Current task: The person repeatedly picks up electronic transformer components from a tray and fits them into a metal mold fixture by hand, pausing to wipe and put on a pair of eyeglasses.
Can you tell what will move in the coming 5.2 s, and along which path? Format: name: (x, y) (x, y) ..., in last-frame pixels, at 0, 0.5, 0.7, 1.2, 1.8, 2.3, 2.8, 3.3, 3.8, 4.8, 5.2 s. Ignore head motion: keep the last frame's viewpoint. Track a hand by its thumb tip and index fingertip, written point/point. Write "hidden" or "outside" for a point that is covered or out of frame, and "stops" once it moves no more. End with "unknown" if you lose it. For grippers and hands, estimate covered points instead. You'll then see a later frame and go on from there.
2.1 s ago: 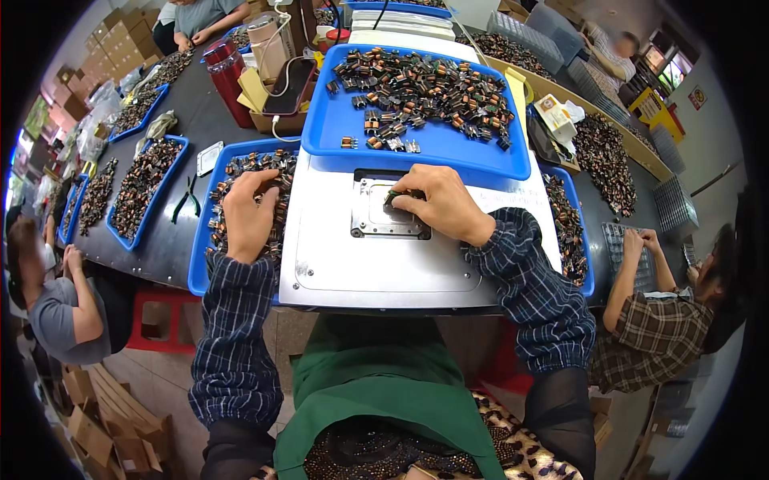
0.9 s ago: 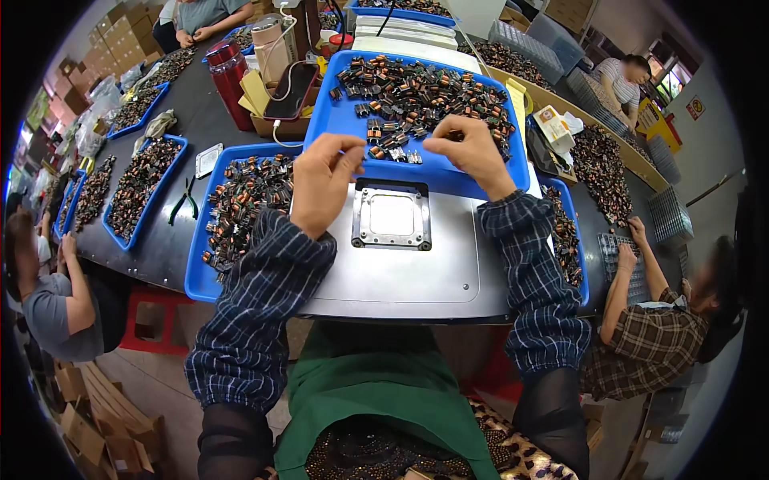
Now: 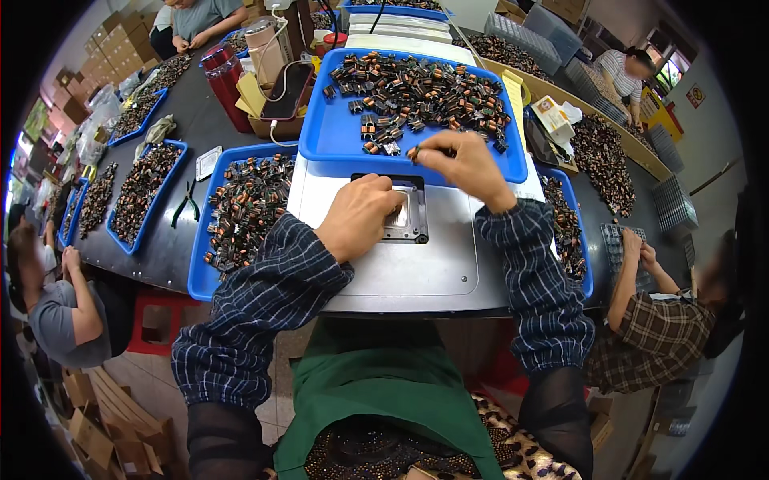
black and copper transformer: (395, 209) (281, 173) hidden hidden hidden hidden hidden hidden hidden hidden hidden
black and copper transformer: (415, 155) (391, 203) (391, 204) (391, 204) (427, 166) (429, 154) (421, 156) (414, 163) (393, 199) stops
black and copper transformer: hidden hidden hidden hidden (379, 126) (368, 127) (392, 204) (399, 203) (278, 177) hidden hidden
left hand: (388, 210)/(398, 200) (280, 181)/(280, 159) (319, 156)/(318, 136) (378, 143)/(376, 132) (380, 136)/(379, 123) (372, 135)/(377, 120) (392, 208)/(396, 197) (385, 210)/(396, 201) (277, 182)/(279, 168) (403, 156)/(396, 141) (404, 160)/(398, 140)
right hand: (421, 154)/(417, 151) (400, 202)/(399, 195) (399, 204)/(400, 197) (398, 205)/(401, 202) (432, 154)/(423, 158) (440, 146)/(427, 147) (432, 152)/(422, 153) (423, 157)/(415, 158) (400, 200)/(399, 191) (396, 206)/(400, 201) (399, 208)/(392, 198)

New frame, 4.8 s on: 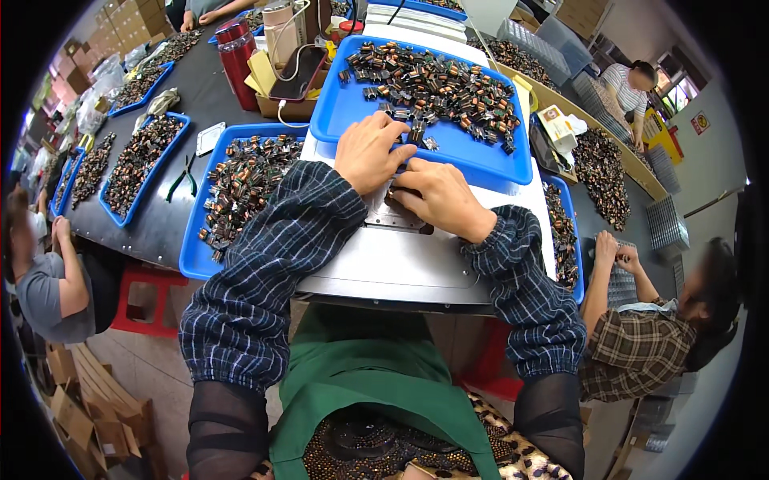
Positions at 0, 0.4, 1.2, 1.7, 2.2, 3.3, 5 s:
black and copper transformer: (393, 196) (394, 191) (398, 195) (393, 192) (441, 165) (436, 209) (409, 206)
left hand: (411, 148)/(405, 132) (412, 152)/(407, 132) (414, 153)/(410, 132) (408, 150)/(404, 130) (436, 189)/(443, 146) (440, 223)/(439, 184) (395, 211)/(407, 186)
right hand: (399, 197)/(404, 192) (402, 198)/(396, 188) (409, 197)/(406, 186) (404, 195)/(403, 188) (459, 158)/(448, 155) (555, 185)/(559, 176) (439, 164)/(434, 147)

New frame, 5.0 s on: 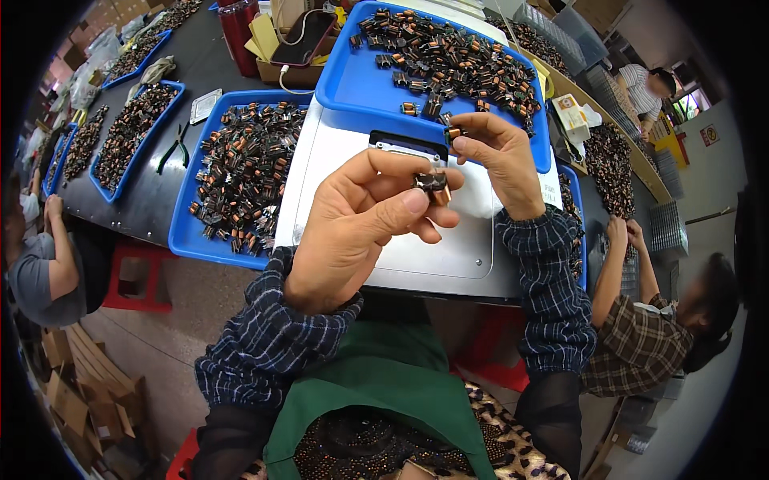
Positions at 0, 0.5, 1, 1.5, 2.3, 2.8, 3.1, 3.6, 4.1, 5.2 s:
black and copper transformer: (433, 186) (412, 182) (400, 178) (393, 178) (394, 169) (277, 152) (183, 99) (196, 95) (198, 87) hidden
black and copper transformer: (454, 134) (450, 138) (450, 138) (448, 143) (445, 148) (445, 120) hidden hidden hidden hidden
left hand: (417, 192)/(430, 163) (408, 196)/(399, 165) (416, 206)/(389, 160) (411, 204)/(399, 146) (378, 175)/(399, 142) (273, 172)/(283, 136) (170, 95)/(178, 88) (193, 96)/(195, 91) (196, 87)/(197, 82) (213, 61)/(206, 55)
right hand: (457, 141)/(452, 122) (455, 141)/(447, 124) (455, 141)/(446, 122) (451, 145)/(444, 126) (447, 153)/(442, 135) (448, 133)/(441, 106) (274, 288)/(244, 276) (258, 294)/(250, 289) (246, 292)/(247, 279) (259, 270)/(254, 263)

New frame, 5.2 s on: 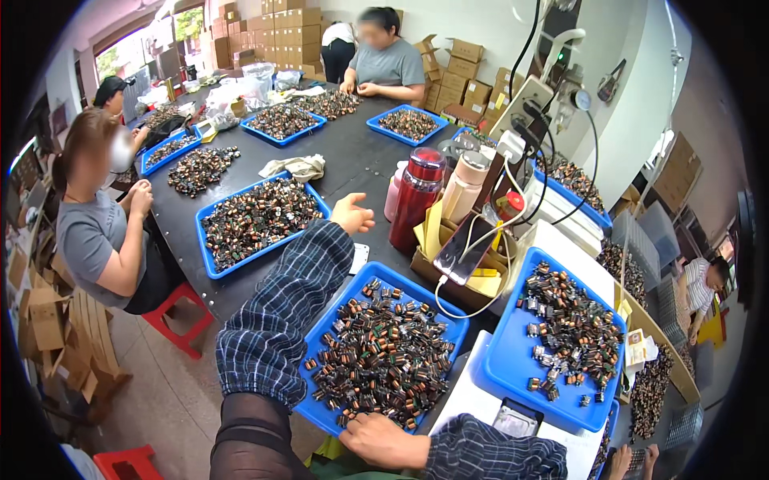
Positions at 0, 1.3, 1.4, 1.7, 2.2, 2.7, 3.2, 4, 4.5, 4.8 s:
black and copper transformer: hidden (581, 384) (578, 388) (525, 421) (505, 423) hidden hidden hidden hidden hidden
black and copper transformer: hidden hidden hidden (535, 378) (532, 378) (509, 425) (508, 426) hidden hidden hidden
black and copper transformer: hidden (551, 387) (551, 387) (551, 387) (551, 387) (552, 380) (572, 387) (512, 422) (526, 412) hidden
black and copper transformer: hidden hidden hidden hidden hidden (537, 364) (537, 364) (537, 364) (534, 347) (531, 382)
left hand: (371, 212)/(364, 195) (536, 386)/(531, 373) (535, 387)/(532, 372) (533, 387)/(538, 376) (531, 384)/(539, 375) (508, 424)/(518, 418) (503, 425)/(513, 421) (490, 361)/(495, 350) (530, 353)/(537, 332) (527, 374)/(531, 364)
right hand: (355, 445)/(352, 437) (573, 389)/(577, 381) (569, 393)/(574, 382) (525, 426)/(527, 414) (509, 427)/(506, 420) (543, 385)/(551, 378) (578, 382)/(576, 375) (514, 422)/(514, 413) (525, 416)/(526, 406) (569, 372)/(576, 358)

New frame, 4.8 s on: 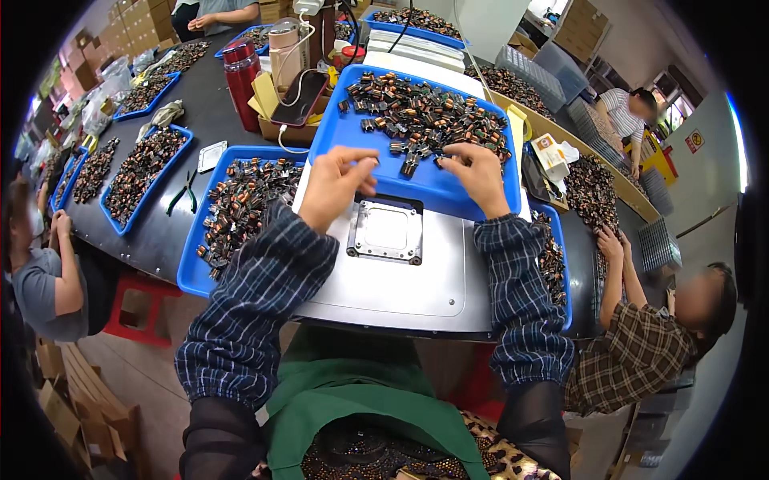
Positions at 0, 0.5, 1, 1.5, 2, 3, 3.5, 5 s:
black and copper transformer: (371, 163) (384, 226) (387, 228) (388, 226) (381, 222) hidden hidden hidden
black and copper transformer: (442, 161) (450, 159) (412, 188) (404, 198) (401, 200) (389, 223) stops
left hand: (371, 162)/(377, 155) (383, 223)/(388, 215) (383, 223)/(390, 216) (382, 225)/(389, 220) (379, 227)/(385, 221) (261, 198)/(258, 188) (409, 164)/(407, 146) (364, 168)/(376, 150)
right hand: (443, 160)/(445, 145) (447, 148)/(445, 158) (416, 179)/(413, 182) (405, 192)/(403, 193) (403, 194)/(403, 195) (394, 222)/(393, 214) (386, 229)/(387, 219) (394, 231)/(386, 218)

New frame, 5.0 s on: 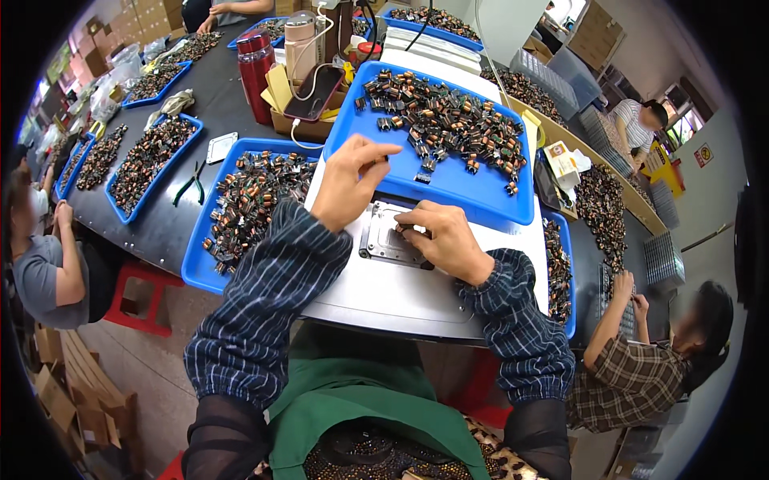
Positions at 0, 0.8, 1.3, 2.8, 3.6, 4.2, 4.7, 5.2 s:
black and copper transformer: (382, 158) (405, 227) (358, 189) hidden hidden hidden hidden hidden
black and copper transformer: hidden hidden (481, 167) (402, 225) (426, 180) (402, 229) stops
black and copper transformer: hidden hidden hidden (389, 129) (381, 154) (386, 188) stops
left hand: (382, 167)/(395, 149) (405, 226)/(411, 217) (359, 197)/(364, 182) (377, 149)/(390, 136) (379, 157)/(380, 142) (381, 193)/(388, 177) stops
right hand: (409, 233)/(401, 220) (553, 229)/(558, 225) (480, 173)/(485, 156) (410, 229)/(402, 218) (429, 203)/(429, 177) (407, 231)/(412, 223) (405, 232)/(412, 226) (401, 233)/(410, 224)

